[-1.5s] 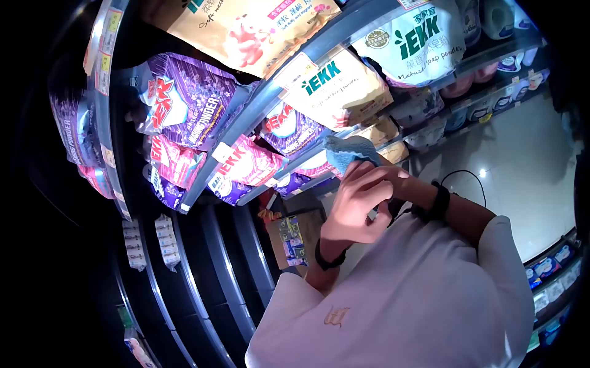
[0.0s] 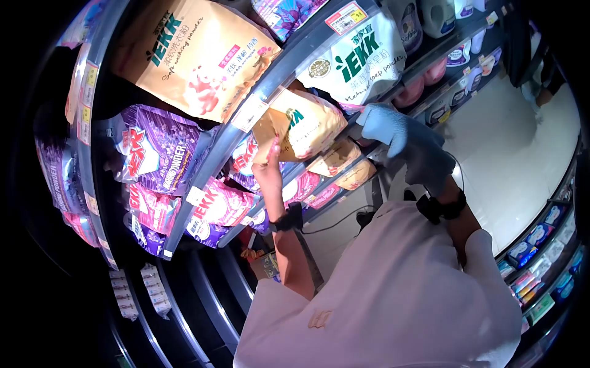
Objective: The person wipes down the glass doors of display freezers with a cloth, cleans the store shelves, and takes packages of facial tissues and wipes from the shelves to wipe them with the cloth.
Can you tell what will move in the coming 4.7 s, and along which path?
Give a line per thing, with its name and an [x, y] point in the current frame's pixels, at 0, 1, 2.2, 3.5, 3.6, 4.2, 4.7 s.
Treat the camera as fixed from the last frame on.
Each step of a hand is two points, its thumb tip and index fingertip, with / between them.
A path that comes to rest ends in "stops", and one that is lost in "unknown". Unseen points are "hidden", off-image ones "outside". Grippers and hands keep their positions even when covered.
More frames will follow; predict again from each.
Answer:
blue cleaning cloth: [408, 143] [326, 149] [316, 129] outside outside hidden hidden
tan washing powder bag: [300, 125] [326, 176] [291, 118] hidden hidden hidden hidden
left hand: [276, 147]/[275, 141] [317, 192]/[316, 179] [317, 180]/[302, 170] [533, 319]/[541, 321] unknown
right hand: [400, 166]/[395, 158] [327, 165]/[314, 150] [303, 144]/[302, 133] [512, 364]/outside outside unknown

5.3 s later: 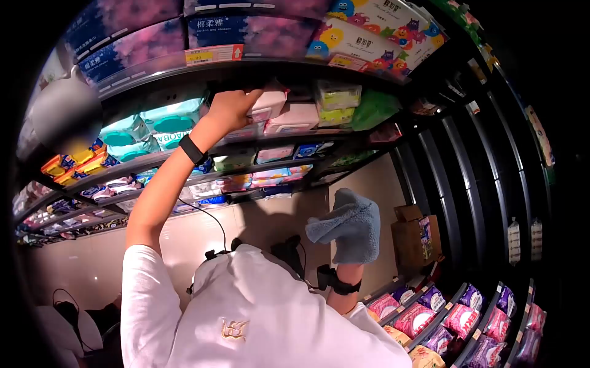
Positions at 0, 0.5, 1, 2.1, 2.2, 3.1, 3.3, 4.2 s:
blue cleaning cloth: [349, 225] [346, 223] [334, 225] [325, 221] [316, 221] [305, 216] [308, 203] [316, 168]
pink wet wipes pack: [260, 105] [285, 145] [312, 182] [286, 184] [279, 180] [280, 178] [269, 188] [249, 200]
left hand: [251, 120]/[258, 93] [263, 165]/[283, 130] [291, 204]/[298, 152] [250, 159]/[277, 163] [243, 159]/[267, 157] [259, 171]/[267, 151] [240, 177]/[262, 179] [225, 184]/[251, 185]
right hand: [339, 212]/[341, 211] [353, 213]/[345, 201] [316, 200]/[320, 186] [298, 206]/[308, 183] [289, 215]/[305, 183] [301, 184]/[288, 169] [275, 189]/[283, 172] [293, 175]/[293, 173]

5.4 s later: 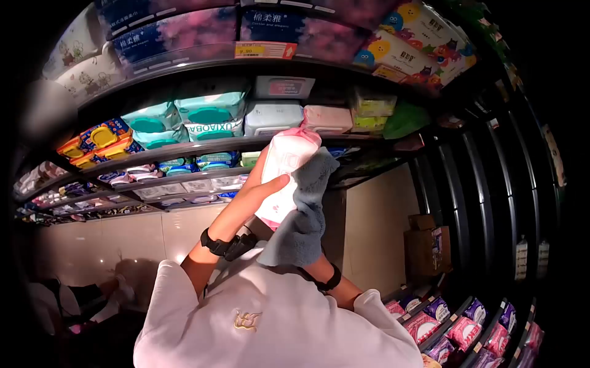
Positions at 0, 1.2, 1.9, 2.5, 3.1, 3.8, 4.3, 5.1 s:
blue cleaning cloth: [304, 212] [305, 125] [326, 163] [307, 189] [347, 189] [384, 194] [427, 205] [451, 196]
pink wet wipes pack: [286, 175] [286, 98] [287, 102] stops
white tissue pack with colorful cartoon monsters: [422, 28] [422, 28] [422, 28] [422, 28] [422, 28] [434, 29] [446, 37] [431, 178]
left hand: [288, 177]/[281, 145] [270, 129]/[276, 109] [325, 189]/[309, 192] [319, 199]/[299, 207] [345, 178]/[338, 179] [443, 42]/[436, 15] [439, 54]/[469, 36] [445, 197]/[423, 165]
right hand: [291, 212]/[297, 193] [282, 123]/[284, 110] [311, 162]/[309, 151] [288, 189]/[289, 180] [321, 183]/[324, 175] [369, 187]/[369, 184] [416, 208]/[417, 203] [440, 195]/[441, 185]

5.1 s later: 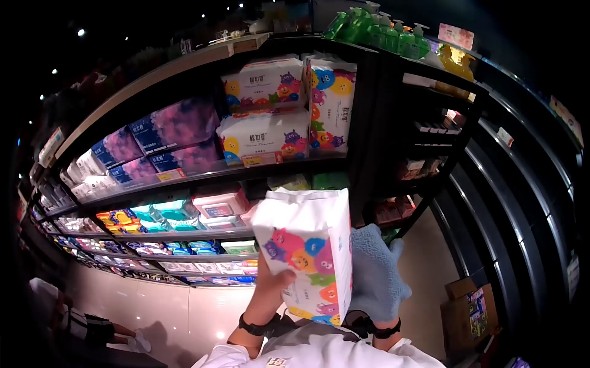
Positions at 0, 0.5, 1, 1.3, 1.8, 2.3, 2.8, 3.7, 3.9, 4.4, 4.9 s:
blue cleaning cloth: [376, 270] [375, 289] [388, 279] [372, 290] [373, 289] [372, 268] [344, 264] [338, 267] [335, 256] [358, 262] [359, 251]
white tissue pack with colorful cartoon monsters: [306, 253] [347, 252] [342, 264] [333, 222] [335, 223] [328, 220] [315, 240] [302, 235] [292, 235] [300, 235] [311, 245]
left hand: [293, 273]/[282, 240] [321, 240]/[326, 227] [334, 296]/[326, 252] [334, 261]/[310, 212] [342, 265]/[294, 207] [322, 252]/[303, 199] [318, 254]/[303, 229] [307, 254]/[290, 228] [295, 254]/[287, 235] [315, 273]/[276, 239] [323, 276]/[288, 237]
right hand: [352, 271]/[355, 258] [362, 261]/[365, 251] [365, 271]/[375, 251] [341, 296]/[352, 275] [336, 296]/[345, 277] [342, 272]/[349, 253] [327, 258]/[323, 247] [309, 275]/[319, 252] [312, 269]/[319, 243] [327, 271]/[337, 249] [328, 266]/[334, 244]

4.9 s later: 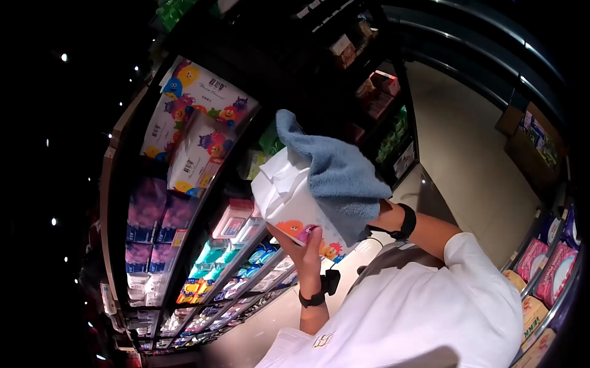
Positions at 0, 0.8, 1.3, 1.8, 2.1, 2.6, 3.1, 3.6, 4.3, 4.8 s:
blue cleaning cloth: [337, 177] [327, 207] [329, 196] [342, 178] [342, 207] [337, 194] [319, 211] [346, 266] [364, 206] [400, 165]
white tissue pack with colorful cartoon monsters: [295, 204] [260, 211] [264, 213] [305, 205] [302, 214] [279, 203] [209, 151] [159, 137] [164, 141] [164, 141]
left hand: [317, 228]/[267, 215] [257, 235]/[248, 219] [249, 235]/[256, 213] [272, 211]/[263, 198] [293, 220]/[292, 202] [276, 223]/[266, 203] [226, 190]/[178, 152] [160, 149]/[149, 116] [320, 190]/[316, 149] [356, 95]/[349, 71]
right hand: [317, 215]/[306, 191] [314, 246]/[299, 225] [315, 236]/[300, 202] [328, 207]/[319, 173] [315, 235]/[309, 202] [320, 230]/[314, 208] [300, 228]/[288, 215] [324, 284]/[324, 286] [342, 215]/[335, 219] [383, 170]/[376, 157]

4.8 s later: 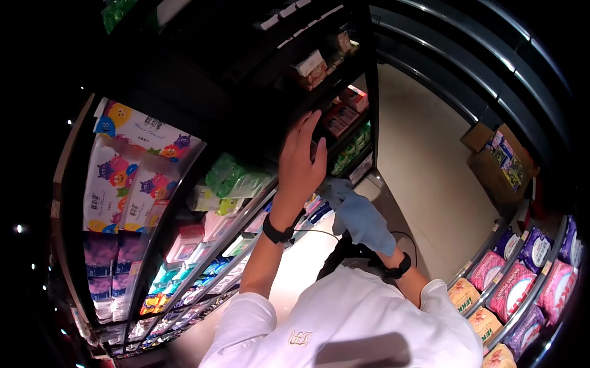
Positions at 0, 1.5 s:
blue cleaning cloth: [358, 214] [426, 128]
small pale printed package: [342, 45] [356, 51]
left hand: [319, 140]/[316, 112] [356, 52]/[335, 48]
right hand: [338, 219]/[333, 204] [421, 129]/[410, 116]

